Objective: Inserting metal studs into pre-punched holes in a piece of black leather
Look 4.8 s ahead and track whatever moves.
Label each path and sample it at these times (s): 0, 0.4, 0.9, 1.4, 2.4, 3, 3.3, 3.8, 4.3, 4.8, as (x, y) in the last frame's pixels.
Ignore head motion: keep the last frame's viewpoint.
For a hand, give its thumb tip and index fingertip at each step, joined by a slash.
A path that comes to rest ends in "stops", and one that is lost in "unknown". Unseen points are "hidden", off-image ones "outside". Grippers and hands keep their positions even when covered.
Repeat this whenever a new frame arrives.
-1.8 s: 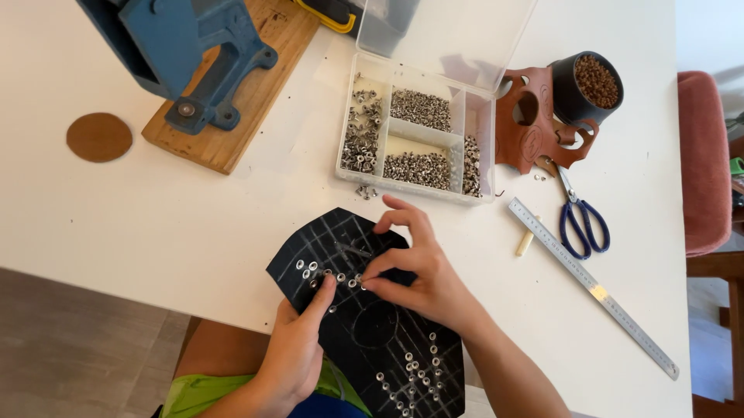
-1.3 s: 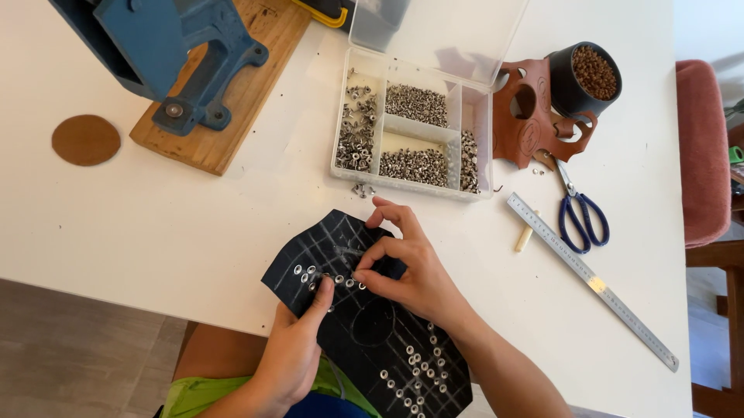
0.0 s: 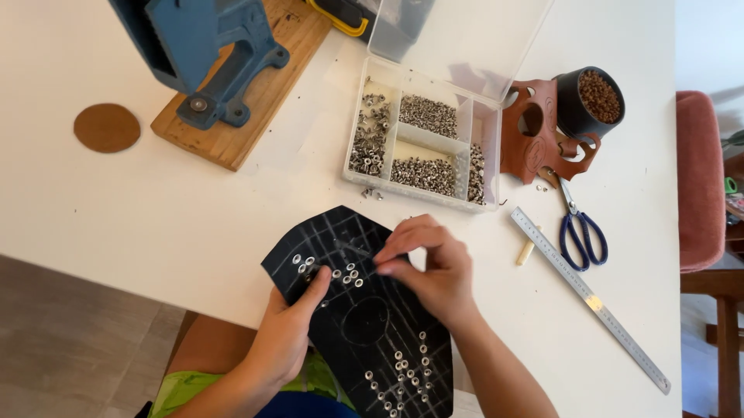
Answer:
silver metal stud: (374, 266) (352, 259) (347, 257) hidden hidden hidden hidden hidden hidden hidden
silver metal stud: hidden hidden hidden hidden (362, 258) (362, 255) (342, 247) (341, 254) (336, 250) (348, 254)
silver metal stud: hidden hidden hidden hidden hidden hidden hidden hidden (387, 194) (362, 254)
left hand: (325, 269)/(326, 253) (328, 266)/(340, 254) (330, 268)/(344, 272) (314, 267)/(321, 257) (338, 269)/(350, 260) (337, 272)/(355, 269) (328, 271)/(335, 265) (312, 263)/(314, 252) (313, 258)/(312, 245) (319, 255)/(323, 247)
right hand: (379, 260)/(396, 245) (352, 261)/(375, 247) (349, 253)/(379, 242) (379, 208)/(378, 202) (366, 257)/(368, 258) (364, 257)/(401, 254) (374, 234)/(388, 220) (387, 207)/(375, 191) (378, 208)/(379, 198) (364, 253)/(373, 243)

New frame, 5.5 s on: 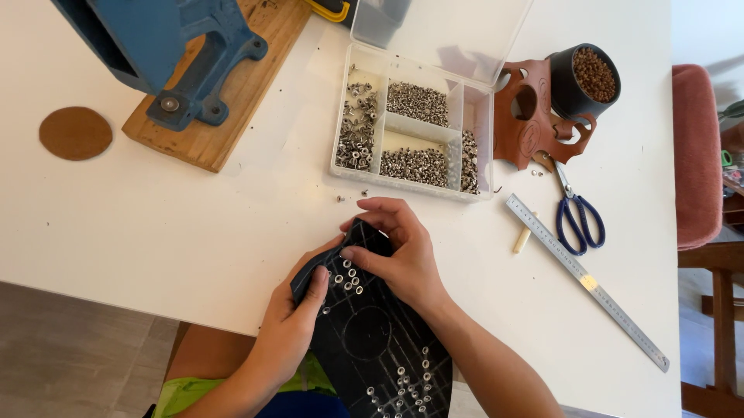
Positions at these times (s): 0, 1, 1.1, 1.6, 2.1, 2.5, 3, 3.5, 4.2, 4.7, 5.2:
silver metal stud: (364, 193) (375, 223) (355, 255) (341, 259) (339, 256) (338, 254) (337, 251) (341, 248) (337, 243) hidden hidden
silver metal stud: hidden hidden hidden hidden hidden hidden hidden hidden (389, 241) (360, 259) (357, 258)
left hand: (325, 267)/(345, 237) (301, 267)/(295, 254) (303, 264)/(300, 251) (304, 266)/(303, 246) (315, 268)/(340, 257) (317, 271)/(338, 256) (294, 258)/(310, 248) (281, 252)/(318, 248) (300, 260)/(321, 253) (302, 263)/(324, 247) (303, 264)/(330, 250)
right hand: (345, 252)/(361, 208) (369, 224)/(370, 222) (357, 250)/(367, 242) (342, 258)/(360, 247) (346, 264)/(351, 220) (348, 259)/(354, 240) (392, 218)/(393, 209) (399, 223)/(401, 224) (391, 245)/(393, 240) (363, 261)/(364, 259) (359, 260)/(373, 235)

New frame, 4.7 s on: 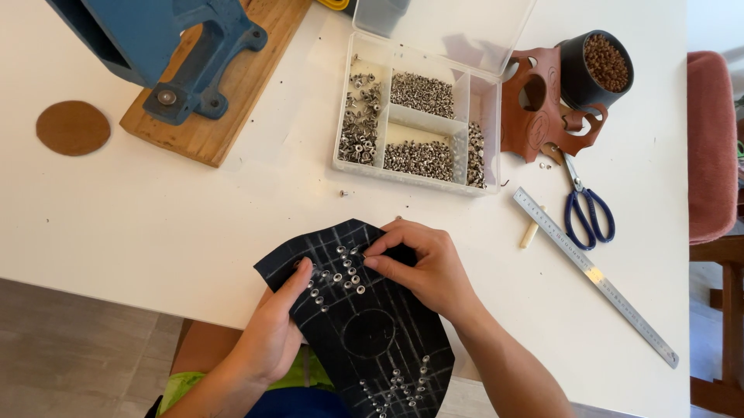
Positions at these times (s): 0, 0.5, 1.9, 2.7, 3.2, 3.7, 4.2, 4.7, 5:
black leather piece with chalk lines: (364, 320) (363, 319) (318, 298) (329, 294) (357, 303) (368, 312) (370, 316) (315, 306) (322, 314)
silver metal stud: (364, 258) (361, 256) (279, 223) (292, 222) (339, 237) hidden hidden hidden hidden
silver metal stud: hidden hidden hidden (393, 209) (403, 239) (378, 272) (379, 267) (277, 241) (280, 252)
left hand: (305, 262)/(327, 245) (305, 263)/(333, 248) (239, 256)/(249, 238) (250, 256)/(268, 237) (288, 273)/(291, 245) (314, 296)/(314, 267) (322, 299)/(332, 272) (247, 282)/(261, 258) (265, 284)/(279, 264)
right hand: (366, 260)/(368, 257) (363, 259)/(377, 233) (359, 217)/(347, 202) (395, 208)/(406, 206) (414, 240)/(419, 233) (381, 273)/(386, 268) (384, 268)/(417, 246) (435, 203)/(433, 199) (412, 212)/(411, 208)

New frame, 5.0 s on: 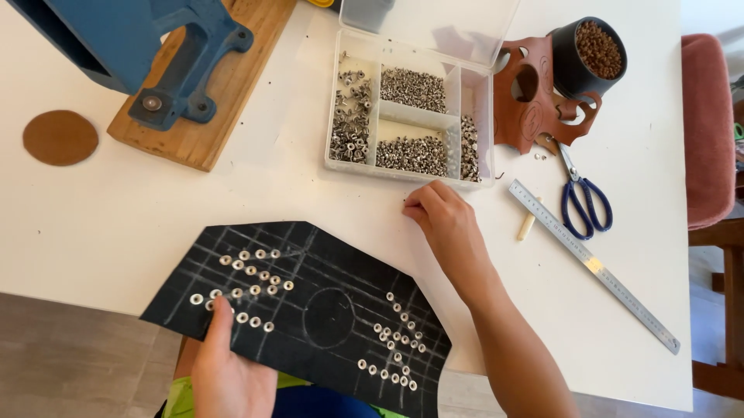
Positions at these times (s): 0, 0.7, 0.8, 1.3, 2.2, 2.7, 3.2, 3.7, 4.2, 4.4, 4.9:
black leather piece with chalk lines: (321, 313) (348, 301) (345, 299) (348, 300) (352, 301) (354, 300) (351, 302) (346, 301) (333, 277) stops
silver metal stud: (276, 253) (326, 239) (325, 238) (335, 236) hidden hidden hidden hidden hidden hidden hidden
silver metal stud: hidden hidden hidden hidden (376, 208) (354, 261) (350, 267) (344, 255) hidden hidden hidden
left hand: (262, 286)/(276, 265) (290, 272)/(304, 257) (288, 272)/(303, 259) (290, 269)/(303, 258) (320, 275)/(295, 246) (330, 276)/(305, 250) (331, 284)/(328, 271) (325, 280)/(315, 268) (253, 264)/(263, 242) (247, 263)/(267, 245) (238, 263)/(265, 243)
right hand: (408, 208)/(407, 204) (351, 138)/(350, 132) (348, 145)/(347, 139) (356, 147)/(357, 144) (372, 204)/(382, 198) (353, 265)/(362, 256) (353, 268)/(375, 247) (345, 256)/(355, 243) (353, 144)/(362, 142) (355, 146)/(354, 138) (350, 157)/(349, 153)

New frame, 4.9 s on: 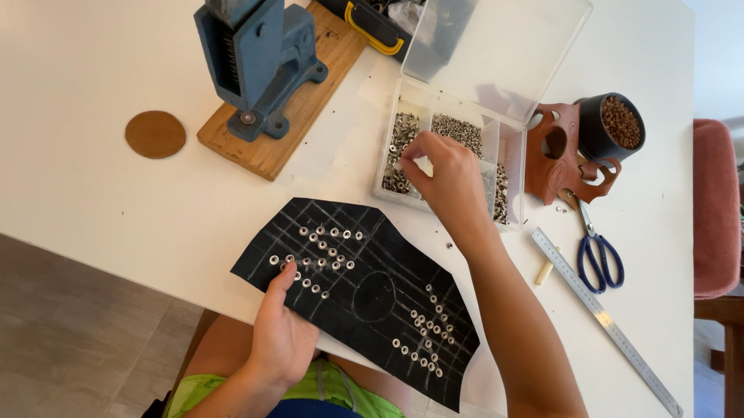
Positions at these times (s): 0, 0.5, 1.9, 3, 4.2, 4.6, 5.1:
black leather piece with chalk lines: (366, 293) (367, 295) (370, 303) (371, 309) stops
silver metal stud: (401, 160) (397, 223) (380, 261) hidden (375, 262) (379, 260) (383, 258)
right hand: (394, 187)/(394, 182) (401, 220)/(394, 224) (381, 262)/(391, 255) (381, 258)/(386, 257) (452, 226)/(456, 222) (586, 219)/(569, 209) (448, 159)/(447, 153)

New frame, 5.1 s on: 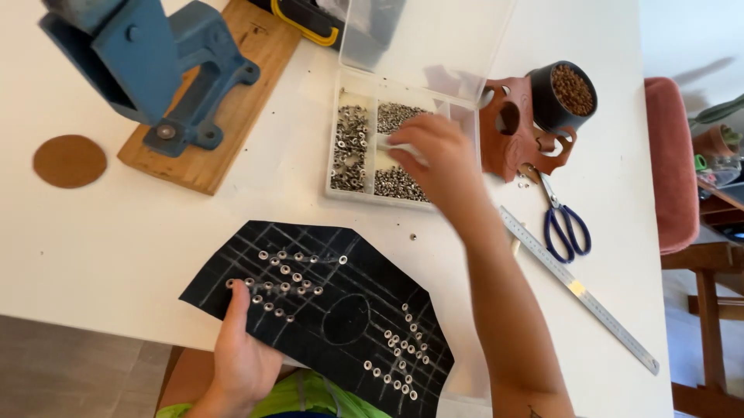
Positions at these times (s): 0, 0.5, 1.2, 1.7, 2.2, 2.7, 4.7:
black leather piece with chalk lines: (337, 313) (338, 312) (339, 314) (337, 314) (337, 311) (337, 316) (317, 312)
silver metal stud: hidden hidden (348, 147) (341, 225) (327, 262) (333, 263) (281, 262)
left hand: (237, 284)/(270, 261) (242, 284)/(281, 263) (243, 283)/(276, 260) (243, 283)/(278, 259) (239, 283)/(279, 256) (241, 282)/(285, 260) (136, 353)/(141, 303)
right hand: (394, 148)/(392, 142) (353, 154)/(353, 153) (353, 152)/(350, 144) (338, 219)/(348, 208) (330, 264)/(339, 256) (337, 267)/(345, 244) (394, 342)/(394, 316)

